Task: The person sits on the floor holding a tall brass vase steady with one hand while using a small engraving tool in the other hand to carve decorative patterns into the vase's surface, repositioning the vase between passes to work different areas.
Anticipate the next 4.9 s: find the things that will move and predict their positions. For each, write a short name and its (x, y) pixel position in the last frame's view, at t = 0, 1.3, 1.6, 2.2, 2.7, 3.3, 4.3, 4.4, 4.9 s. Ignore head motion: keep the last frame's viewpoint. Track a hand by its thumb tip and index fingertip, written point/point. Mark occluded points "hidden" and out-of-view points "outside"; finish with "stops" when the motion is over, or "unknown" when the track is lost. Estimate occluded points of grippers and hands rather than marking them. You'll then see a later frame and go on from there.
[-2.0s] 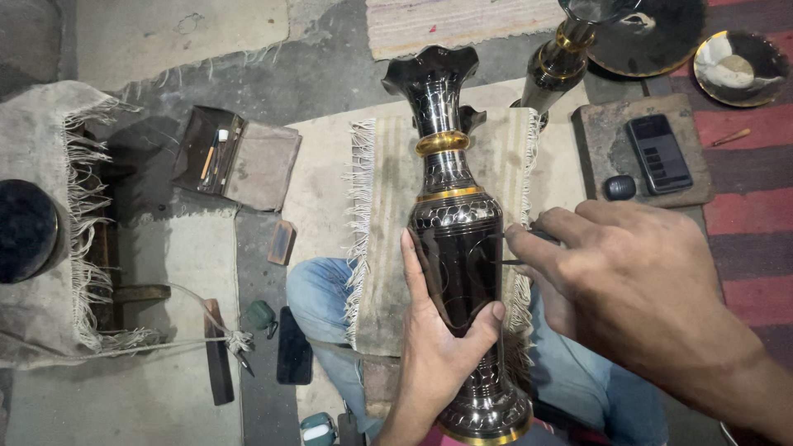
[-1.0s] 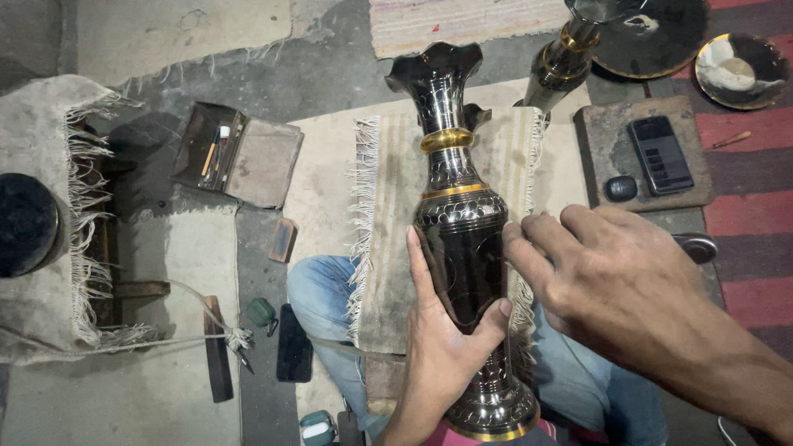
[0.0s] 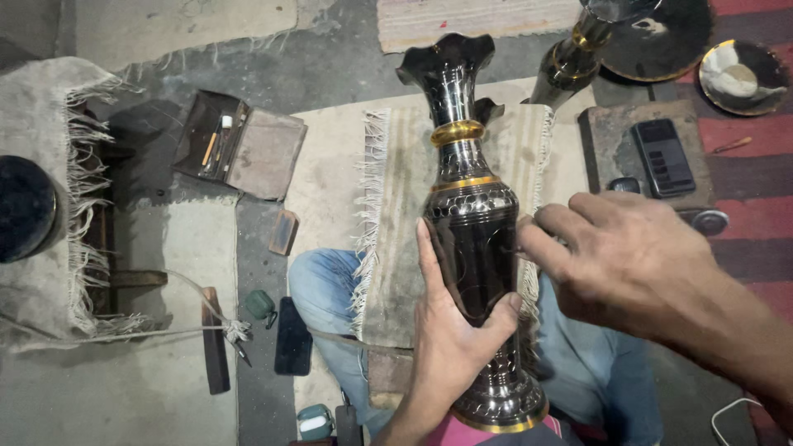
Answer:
black engraved brass vase with gold bands: (472, 238) (457, 233) (460, 233) (462, 231) (456, 232) (462, 236) stops
dark metal two-pronged engraving divider: (607, 230) (579, 431) (584, 438) (541, 424) (538, 423) (592, 294) stops
left hand: (512, 301)/(407, 222) (496, 293)/(399, 221) (498, 294)/(401, 220) (499, 294)/(405, 222) (494, 293)/(400, 224) (497, 299)/(410, 230) (503, 329)/(497, 256) stops
right hand: (571, 260)/(546, 231) (552, 434)/(558, 382) (553, 439)/(551, 385) (515, 415)/(527, 373) (509, 424)/(522, 376) (575, 314)/(582, 254) (569, 307)/(573, 266) (569, 309)/(574, 264) (573, 313)/(573, 255)

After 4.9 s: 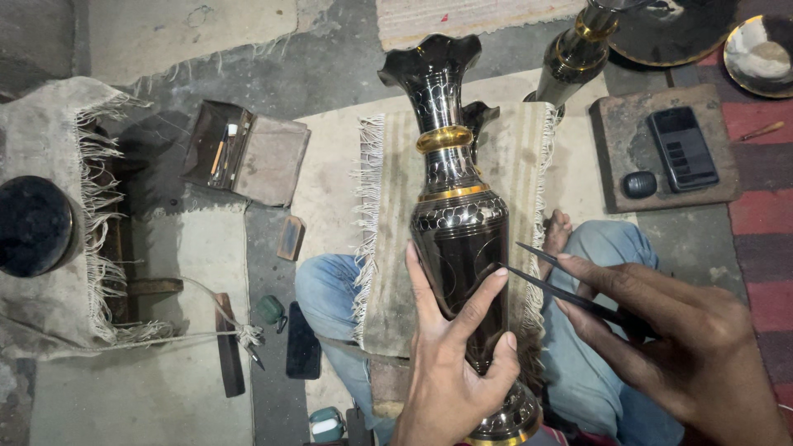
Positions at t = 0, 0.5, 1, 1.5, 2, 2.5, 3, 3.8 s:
dark metal two-pronged engraving divider: (595, 302) (596, 303) (596, 298) (565, 251) (563, 247) (559, 244) stops
right hand: (580, 322)/(578, 261) (578, 317)/(578, 263) (579, 310)/(567, 255) (563, 285)/(536, 234) (560, 284)/(537, 227) (570, 278)/(536, 223) (596, 266)/(543, 228) (582, 268)/(532, 223)

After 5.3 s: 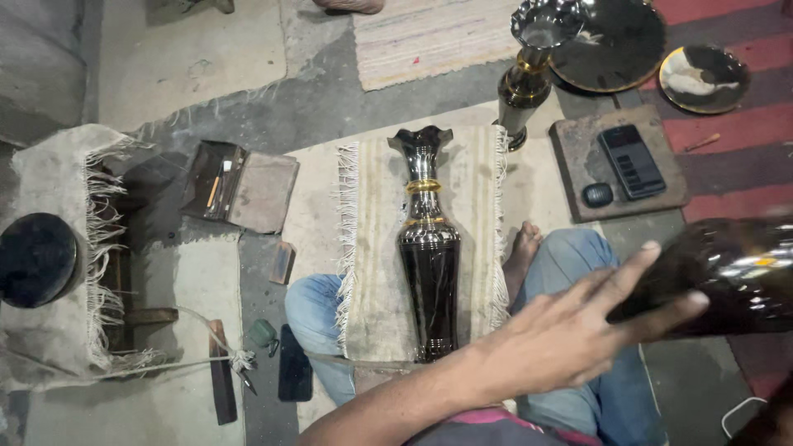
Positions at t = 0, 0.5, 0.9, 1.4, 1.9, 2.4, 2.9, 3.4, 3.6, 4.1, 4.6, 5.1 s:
black engraved brass vase with gold bands: (725, 275) (732, 245) stops
dark metal two-pronged engraving divider: hidden hidden hidden (502, 339) (526, 321) (508, 309) (512, 313) (508, 305) (495, 286) (491, 301) (502, 298) (502, 298)
left hand: (599, 337)/(685, 304) (388, 324)/(377, 284) (411, 330)/(408, 303) (503, 346)/(499, 337) (455, 320)/(446, 296) (458, 336)/(449, 292) (460, 337)/(452, 293) stops

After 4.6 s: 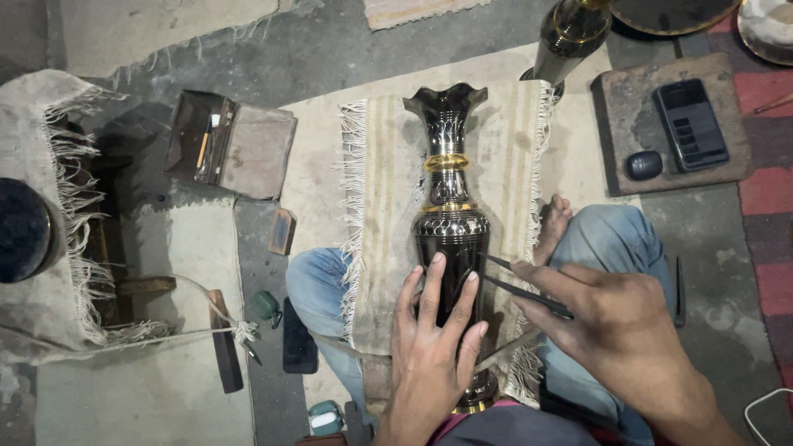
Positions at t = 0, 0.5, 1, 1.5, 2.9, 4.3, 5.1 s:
dark metal two-pronged engraving divider: (530, 290) (531, 289) (502, 270) (498, 276) (528, 272) (485, 283) (505, 260)
left hand: (481, 328)/(474, 278) (482, 328)/(475, 278) (480, 325)/(474, 276) (490, 325)/(421, 262) (498, 328)/(419, 258) (505, 316)/(462, 259) (484, 323)/(409, 255)
right hand: (523, 309)/(517, 261) (520, 308)/(515, 259) (518, 290)/(509, 259) (547, 306)/(503, 277) (556, 298)/(530, 257) (487, 326)/(480, 282) (552, 278)/(534, 269)

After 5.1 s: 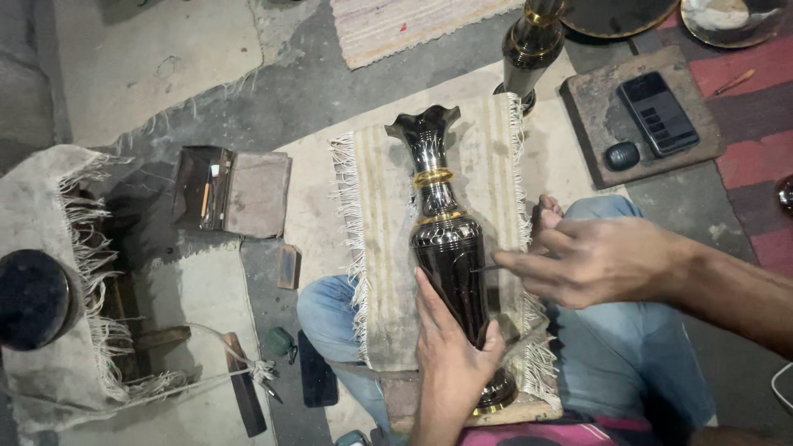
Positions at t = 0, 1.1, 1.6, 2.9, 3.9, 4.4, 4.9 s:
dark metal two-pronged engraving divider: (506, 263) hidden (515, 264) (541, 284) (533, 284) stops
left hand: (495, 327)/(412, 270) (504, 318)/(420, 263) (499, 314)/(411, 265) (489, 308)/(404, 263) (508, 337)/(476, 271) stops
right hand: (553, 273)/(534, 267) (514, 259)/(517, 260) (529, 291)/(507, 250) (536, 300)/(533, 261) (527, 301)/(522, 263) stops

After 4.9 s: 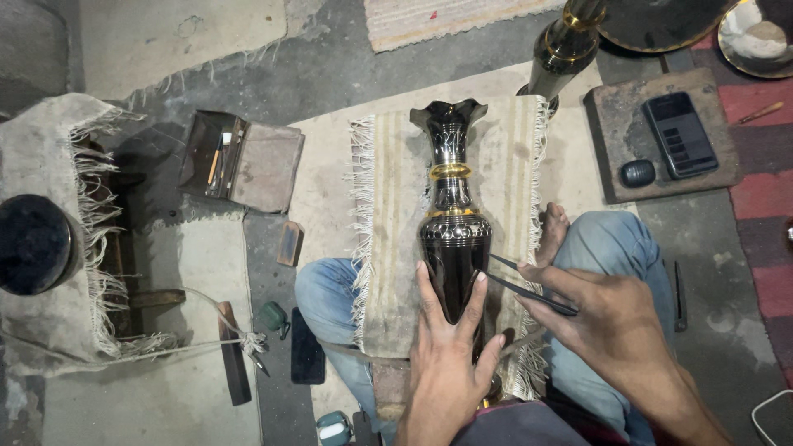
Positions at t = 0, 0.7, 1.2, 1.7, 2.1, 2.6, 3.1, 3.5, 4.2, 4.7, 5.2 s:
black engraved brass vase with gold bands: (455, 251) (460, 250) (471, 248) (469, 250) (474, 250) (468, 251) (470, 250) (470, 252) (463, 248) stops
dark metal two-pronged engraving divider: (534, 290) (491, 275) (510, 270) (527, 270) (508, 274) (536, 269) (495, 279) (531, 257) (519, 281) (504, 261) (514, 299)
left hand: (500, 338)/(481, 270) (496, 330)/(419, 266) (508, 328)/(426, 265) (505, 335)/(425, 263) (508, 338)/(428, 265) (504, 338)/(425, 264) (512, 340)/(427, 266) (503, 341)/(429, 267) (496, 334)/(421, 260) (502, 331)/(424, 257) (505, 332)/(424, 264)
right hand: (526, 306)/(525, 268) (540, 308)/(513, 289) (549, 290)/(518, 266) (551, 293)/(520, 266) (550, 310)/(549, 290) (549, 295)/(529, 261) (536, 315)/(542, 302) (567, 261)/(515, 243) (526, 292)/(538, 302) (527, 288)/(512, 259) (547, 353)/(499, 290)

